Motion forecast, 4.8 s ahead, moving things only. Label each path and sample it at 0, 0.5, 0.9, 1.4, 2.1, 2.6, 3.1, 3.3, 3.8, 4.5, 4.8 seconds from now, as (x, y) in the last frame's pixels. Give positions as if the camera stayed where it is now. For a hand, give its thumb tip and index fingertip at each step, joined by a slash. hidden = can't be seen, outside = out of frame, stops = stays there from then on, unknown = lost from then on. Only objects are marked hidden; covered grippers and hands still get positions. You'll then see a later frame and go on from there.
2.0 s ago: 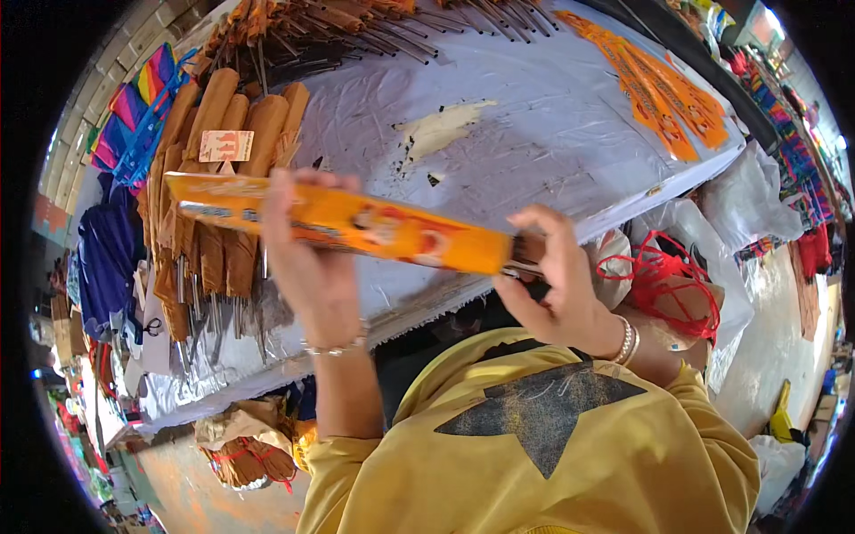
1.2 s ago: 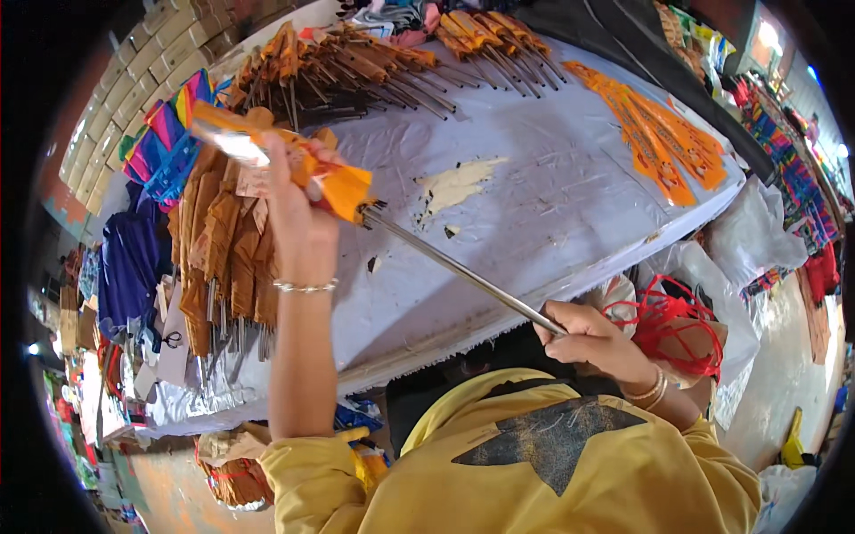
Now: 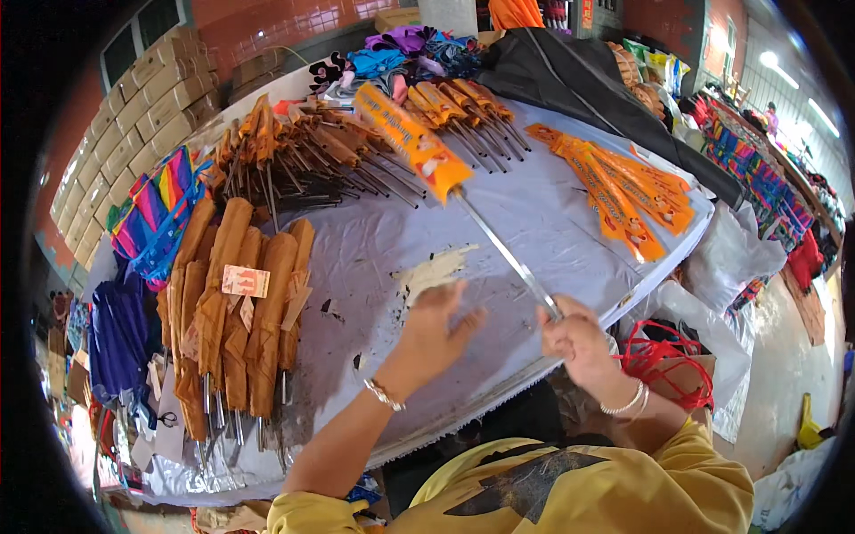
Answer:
umbrella in orange printed sleeve: (418, 147) (344, 193) (343, 206) (342, 205) (416, 125) (443, 106) (418, 111) (418, 111) (418, 111) hidden hidden
brown folded umbrella: (219, 283) (219, 283) (219, 283) (219, 283) (219, 283) (219, 283) (219, 283) (219, 283) (206, 294) (490, 435) (487, 383)
left hand: (470, 306)/(458, 279) (401, 244)/(433, 249) (397, 247)/(421, 259) (421, 247)/(437, 264) (531, 394)/(544, 336) (535, 377)/(556, 340) (525, 379)/(548, 340) (336, 322)/(332, 322) (201, 366)/(195, 372) (456, 478)/(443, 392) (512, 366)/(516, 327)
right hand: (550, 326)/(548, 326) (513, 349)/(508, 344) (514, 390)/(513, 379) (528, 403)/(529, 395) (590, 245)/(579, 253) (490, 148)/(494, 150) (446, 246)/(431, 236) (491, 292)/(479, 282) (499, 325)/(484, 311) (502, 498)/(460, 472) (468, 434)/(468, 399)

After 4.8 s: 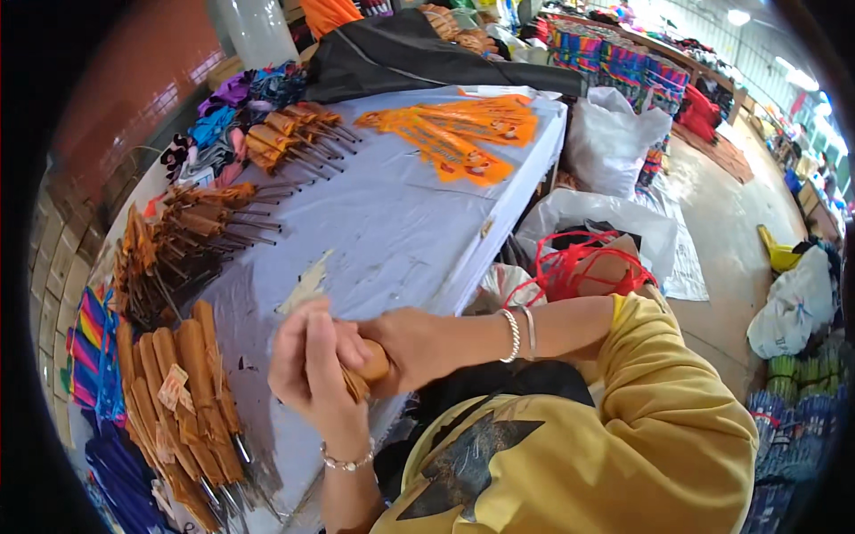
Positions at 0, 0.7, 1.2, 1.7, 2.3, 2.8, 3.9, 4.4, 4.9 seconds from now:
brown folded umbrella: (374, 363) (491, 189) (464, 290) (463, 315) (412, 239) (465, 303) (435, 314) (441, 316) (442, 327)
orange printed plastic sleeve: hidden (442, 147) (392, 204) (336, 279) (313, 303) (326, 287) (320, 296) (331, 290) (340, 271)
left hand: (325, 337)/(331, 303) (423, 217)/(427, 210) (435, 220)/(424, 200) (332, 295)/(308, 278) (289, 172)/(315, 159) (385, 328)/(374, 311) (388, 323)/(384, 316) (386, 323)/(384, 320) (396, 322)/(391, 311)
right hand: (374, 414)/(362, 384) (495, 203)/(505, 189) (471, 307)/(461, 290) (455, 344)/(427, 311) (349, 293)/(357, 279) (437, 347)/(432, 316) (423, 351)/(410, 304) (435, 345)/(437, 307) (424, 342)/(428, 304)

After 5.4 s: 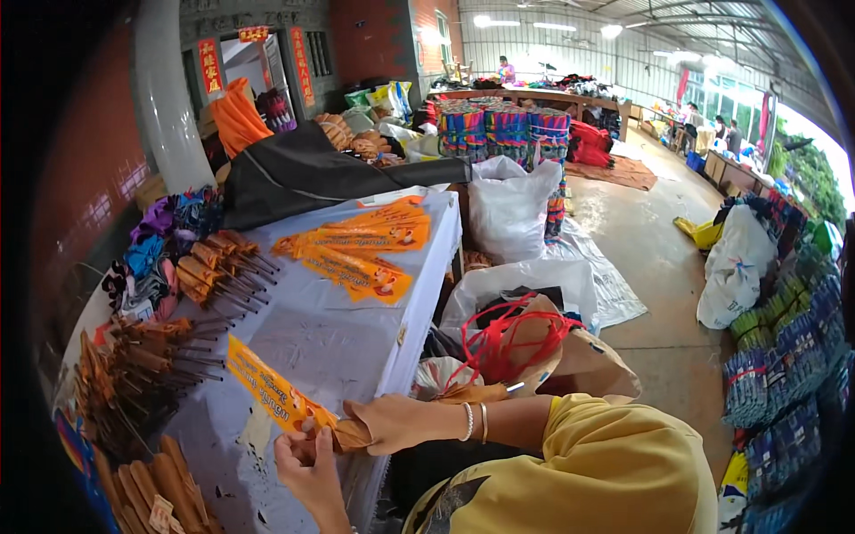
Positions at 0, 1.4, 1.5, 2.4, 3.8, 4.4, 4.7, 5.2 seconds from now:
brown folded umbrella: (387, 421) (326, 468) (284, 476) (268, 490) (274, 529) (262, 533) stops
orange printed plastic sleeve: (278, 392) (221, 491) (205, 526) outside outside outside outside outside
left hand: (316, 432)/(309, 437) (251, 454)/(235, 447) (204, 479)/(196, 476) (196, 516)/(207, 484) outside/(194, 520) outside/(205, 522) (211, 533)/(207, 522) (210, 528)/(213, 522)
right hand: (373, 447)/(353, 410) (333, 485)/(264, 426) (348, 473)/(282, 426) (370, 451)/(359, 428) (288, 466)/(310, 466) (296, 531)/(262, 515) outside/(261, 513) (307, 529)/(272, 512)

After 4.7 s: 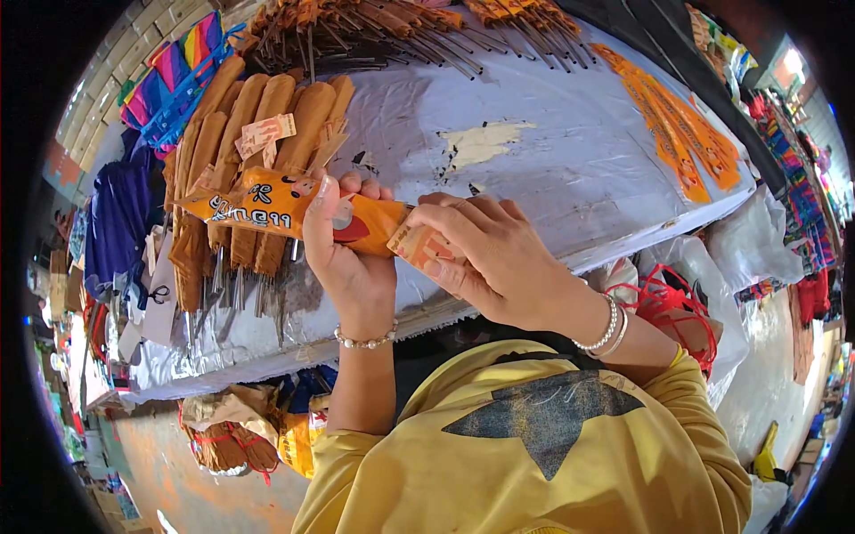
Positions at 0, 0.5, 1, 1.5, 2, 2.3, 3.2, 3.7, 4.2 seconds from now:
brown folded umbrella: (401, 232) (397, 237) (427, 231) (407, 195) (392, 212) (382, 208) (300, 106) outside (434, 24)
orange printed plastic sleeve: (287, 207) (297, 203) (316, 177) (341, 135) (350, 197) (359, 197) (291, 108) outside (432, 19)
left hand: (321, 186)/(330, 170) (327, 180)/(337, 176) (421, 193)/(412, 185) (464, 216)/(452, 191) (293, 141)/(316, 140) (310, 146)/(323, 150) (292, 72)/(298, 83) (451, 80)/(454, 86) (441, 100)/(453, 93)
right hand: (435, 276)/(424, 215) (444, 274)/(426, 224) (444, 258)/(451, 190) (502, 268)/(495, 297) (509, 290)/(517, 303) (500, 321)/(504, 316) (562, 329)/(559, 337) (517, 249)/(518, 242) (526, 258)/(523, 239)

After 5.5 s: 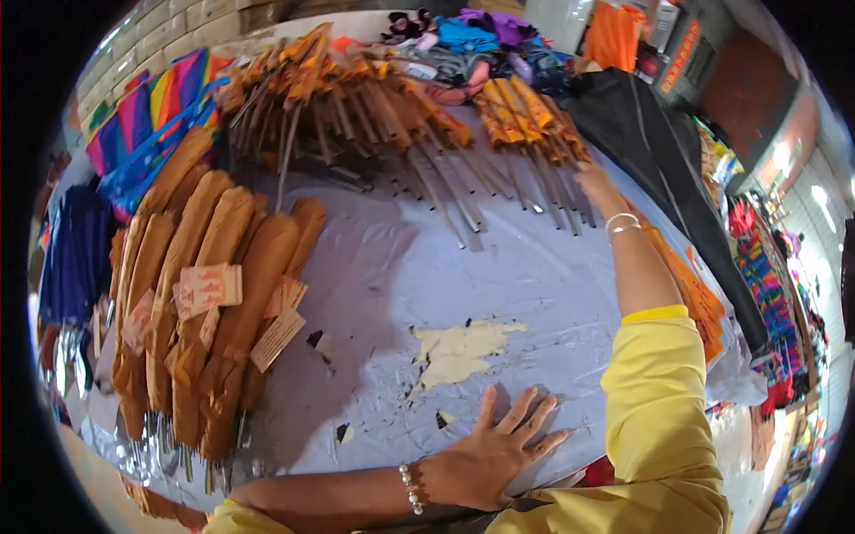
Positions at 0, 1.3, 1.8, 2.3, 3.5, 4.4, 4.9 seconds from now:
brown folded umbrella: (550, 123) (592, 177) hidden hidden hidden hidden hidden
orange printed plastic sleeve: (549, 119) (591, 171) hidden hidden hidden hidden hidden
brown folded umbrella: (243, 327) (241, 346) (596, 378) (545, 387) (543, 393) stops
orange printed plastic sleeve: hidden hidden hidden hidden (662, 310) (657, 310) (385, 358)
left hand: (521, 497)/(567, 427) (213, 447)/(217, 455) (444, 533)/(436, 525) (451, 495)/(454, 484) (365, 503)/(368, 494) (394, 468)/(402, 461) (376, 298)/(370, 276)
right hand: (574, 176)/(575, 172) (522, 432)/(508, 419) (670, 412)/(620, 322) (495, 387)/(515, 350) (664, 344)/(668, 351) (636, 321)/(634, 331) (449, 424)/(460, 385)

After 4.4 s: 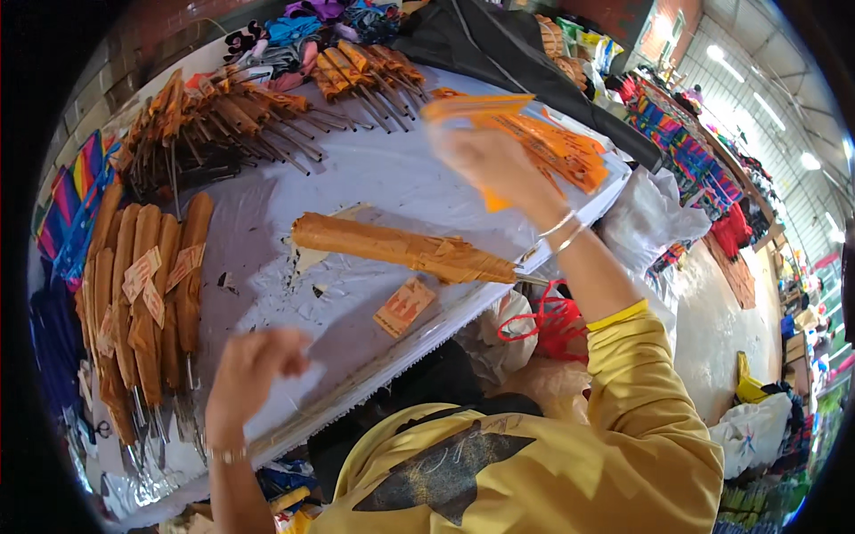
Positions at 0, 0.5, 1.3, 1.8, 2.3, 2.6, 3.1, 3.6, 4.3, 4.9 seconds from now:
brown folded umbrella: (407, 250) (407, 250) (454, 269) (508, 314) (505, 233) (465, 318) (447, 346) (425, 392) (419, 362) (429, 339)
orange printed plastic sleeve: (478, 140) (291, 285) (282, 264) (282, 264) (282, 264) (298, 275) (306, 284) (308, 271) (311, 274) (326, 265)
left hand: (288, 332)/(303, 335) (261, 233)/(255, 223) (423, 232)/(441, 190) (523, 263)/(530, 247) (363, 317)/(331, 266) (363, 374)/(340, 336) (348, 378)/(339, 349) (348, 349)/(340, 342) (361, 338)/(352, 337) (364, 336)/(363, 324)
right hand: (452, 151)/(467, 166) (321, 284)/(320, 250) (425, 382)/(394, 330) (478, 336)/(443, 300) (449, 276)/(455, 242) (426, 362)/(427, 322) (411, 392)/(403, 350) (400, 413)/(371, 358) (410, 389)/(388, 335) (405, 373)/(398, 324)

